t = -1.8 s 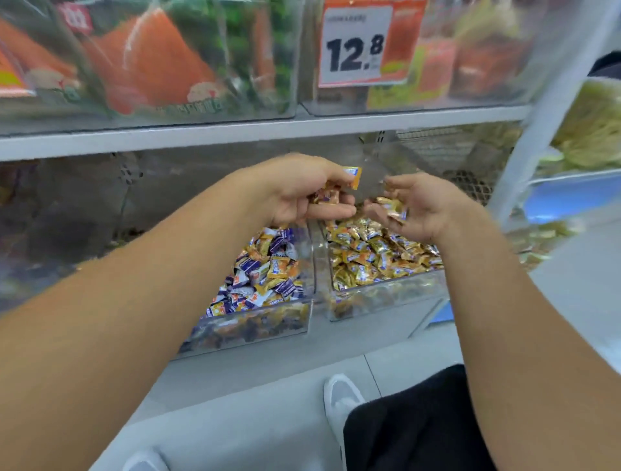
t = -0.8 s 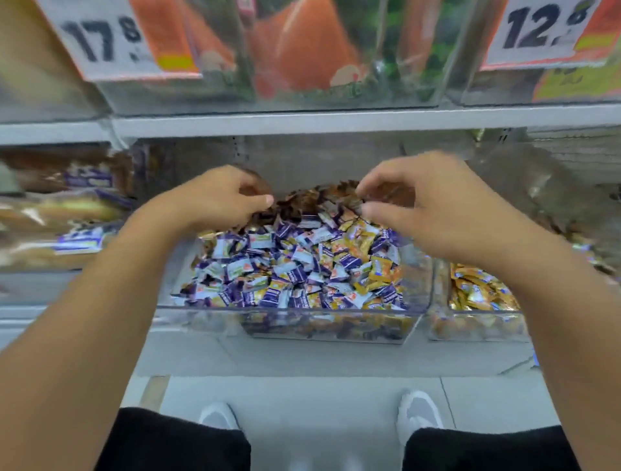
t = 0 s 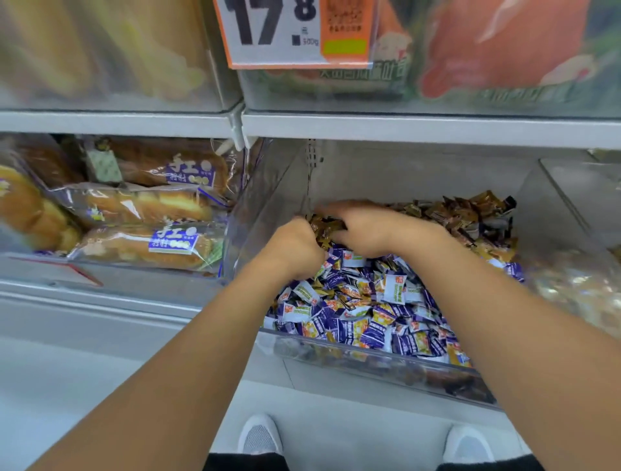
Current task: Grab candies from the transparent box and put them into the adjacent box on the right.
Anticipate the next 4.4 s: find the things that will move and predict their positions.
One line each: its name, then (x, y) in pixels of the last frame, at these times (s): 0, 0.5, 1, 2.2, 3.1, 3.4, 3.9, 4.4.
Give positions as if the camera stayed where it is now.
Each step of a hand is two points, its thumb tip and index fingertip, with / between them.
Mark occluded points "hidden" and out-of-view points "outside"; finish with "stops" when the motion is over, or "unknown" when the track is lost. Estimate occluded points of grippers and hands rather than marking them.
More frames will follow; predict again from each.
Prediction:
handful of gold-wrapped candies: (326, 229) (349, 227) (379, 219) hidden hidden hidden hidden hidden
handful of gold-wrapped candies: hidden hidden (336, 253) (327, 249) (370, 239) hidden hidden hidden
left hand: (319, 254)/(310, 247) (331, 246)/(323, 240) (340, 265)/(333, 251) (329, 250)/(307, 249) (395, 218)/(394, 229) (464, 269)/(438, 267) (462, 290)/(451, 264) (427, 242)/(407, 257)
right hand: (331, 233)/(315, 217) (348, 230)/(364, 237) (384, 217)/(377, 220) (371, 226)/(371, 217) (450, 224)/(466, 231) (470, 297)/(504, 271) (467, 288)/(496, 273) (498, 328)/(538, 298)

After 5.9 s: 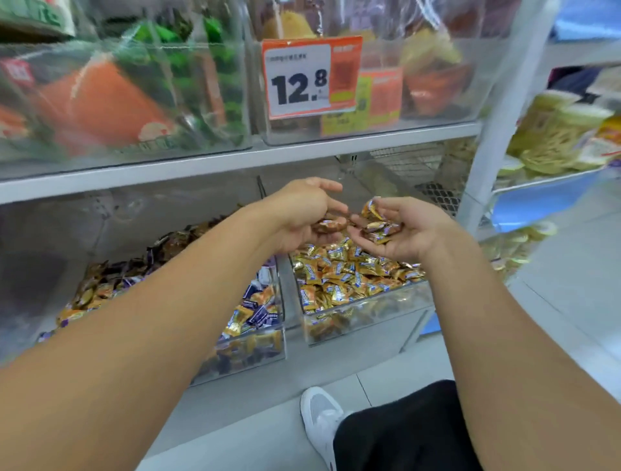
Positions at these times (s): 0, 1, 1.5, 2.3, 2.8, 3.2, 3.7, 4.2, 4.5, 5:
handful of purple and gold candies: hidden hidden (161, 310) (136, 278) hidden hidden hidden hidden hidden hidden
handful of gold-wrapped candies: hidden hidden hidden hidden (134, 297) (136, 283) hidden hidden hidden (117, 315)
handful of gold-wrapped candies: hidden hidden hidden hidden hidden (188, 285) (167, 321) (173, 261) (201, 290) (157, 313)
left hand: (333, 208)/(344, 191) (252, 236)/(262, 224) (113, 299)/(106, 312) (93, 260)/(115, 263) (133, 302)/(127, 293) (141, 284)/(134, 286) (132, 291)/(120, 294) (161, 351)/(163, 336) (140, 327)/(139, 329) (120, 315)/(113, 315)
right hand: (369, 203)/(365, 210) (340, 220)/(332, 217) (189, 293)/(214, 299) (161, 272)/(154, 246) (202, 244)/(177, 252) (176, 293)/(202, 290) (164, 319)/(179, 307) (159, 248)/(164, 258) (169, 276)/(172, 286) (120, 357)/(129, 338)

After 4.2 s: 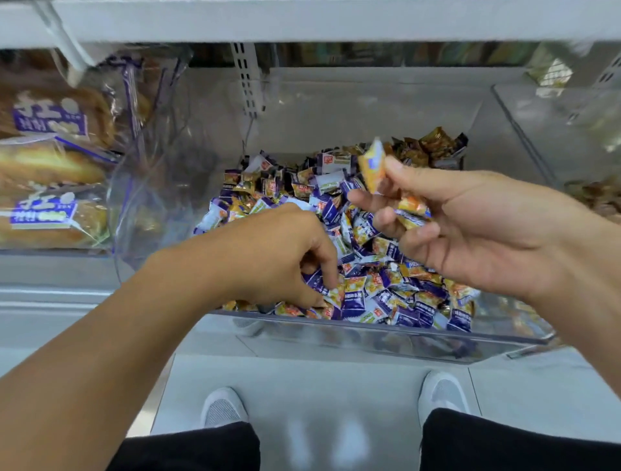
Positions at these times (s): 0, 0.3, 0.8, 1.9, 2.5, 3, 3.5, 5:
handful of gold-wrapped candies: hidden hidden (287, 242) (233, 179) (209, 167) (184, 154) (175, 175) (207, 199)
handful of gold-wrapped candies: (398, 194) (405, 245) (341, 257) (339, 195) (343, 163) (273, 207) hidden hidden
left hand: (329, 301)/(332, 284) (305, 262)/(305, 265) (290, 243)/(284, 240) (242, 162)/(254, 159) (264, 219)/(251, 211) (177, 131)/(188, 148) (155, 147)/(172, 163) (219, 152)/(215, 161)
right hand: (386, 170)/(384, 187) (362, 211)/(365, 227) (296, 299)/(302, 276) (293, 163)/(312, 179) (323, 145)/(308, 163) (235, 228)/(213, 211) (241, 230)/(238, 228) (266, 187)/(262, 192)

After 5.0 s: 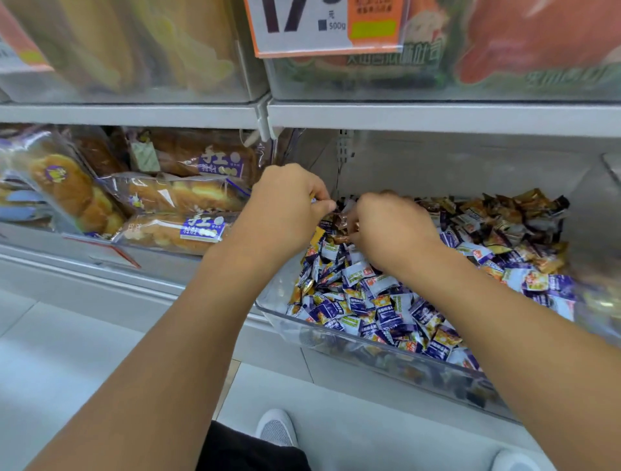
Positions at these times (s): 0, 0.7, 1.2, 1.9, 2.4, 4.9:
handful of gold-wrapped candies: (316, 233) (343, 236) outside outside hidden hidden
handful of gold-wrapped candies: hidden (461, 220) outside outside hidden hidden
left hand: (333, 197)/(327, 204) (339, 203)/(345, 209) outside outside outside (392, 217)/(410, 266)
right hand: (362, 228)/(358, 231) (459, 221)/(458, 238) outside outside outside (436, 232)/(403, 257)

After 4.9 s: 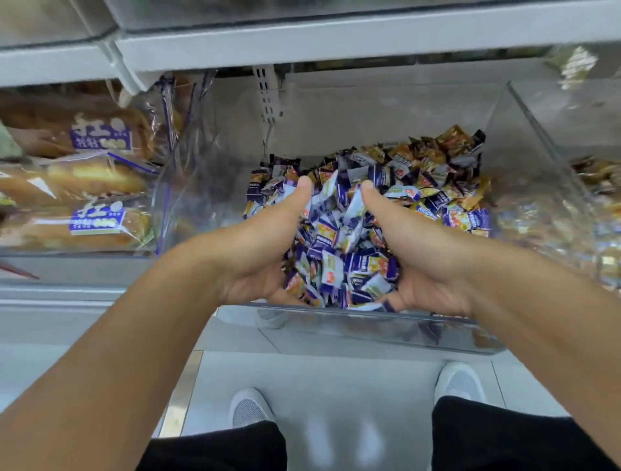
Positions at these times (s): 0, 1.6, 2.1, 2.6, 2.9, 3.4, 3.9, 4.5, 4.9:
heap of purple and gold candies: hidden (342, 286) (315, 283) (319, 194) (316, 186) hidden hidden hidden hidden
handful of gold-wrapped candies: hidden hidden hidden hidden (368, 175) (431, 154) (396, 204) (419, 161) hidden
handful of gold-wrapped candies: hidden hidden hidden hidden hidden hidden (304, 163) (302, 176) (321, 185)
left hand: (313, 172)/(344, 222) (321, 309)/(259, 319) unknown
right hand: (361, 182)/(335, 214) (388, 338)/(420, 331) (334, 284)/(335, 304) (362, 130)/(309, 158) (373, 177)/(372, 164) (419, 155)/(398, 153) (361, 225)/(357, 202) (404, 137)/(388, 147) (349, 166)/(359, 164)

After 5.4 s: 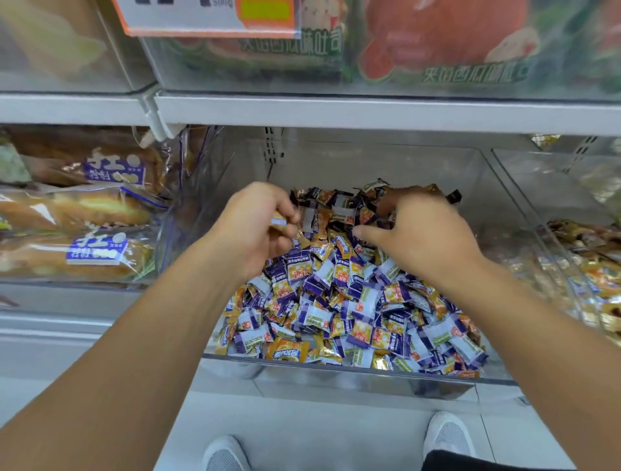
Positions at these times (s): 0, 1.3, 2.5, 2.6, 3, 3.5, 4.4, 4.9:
handful of gold-wrapped candies: hidden hidden (389, 224) (378, 206) (355, 230) (336, 227) (353, 247) (352, 274)
handful of gold-wrapped candies: (280, 221) (289, 225) (280, 188) (287, 189) (271, 215) (284, 221) (305, 230) (314, 233)
left hand: (294, 218)/(292, 215) (314, 239)/(304, 232) (296, 203)/(288, 204) (300, 202)/(293, 200) (283, 196)/(289, 198) (295, 243)/(280, 252) (296, 210)/(289, 233) (313, 217)/(316, 228)
right hand: (351, 228)/(384, 223) (330, 226)/(342, 227) (360, 198)/(365, 217) (356, 223)/(350, 225) (348, 206)/(356, 224) (309, 228)/(323, 251) (318, 266)/(359, 277) (338, 285)/(384, 285)

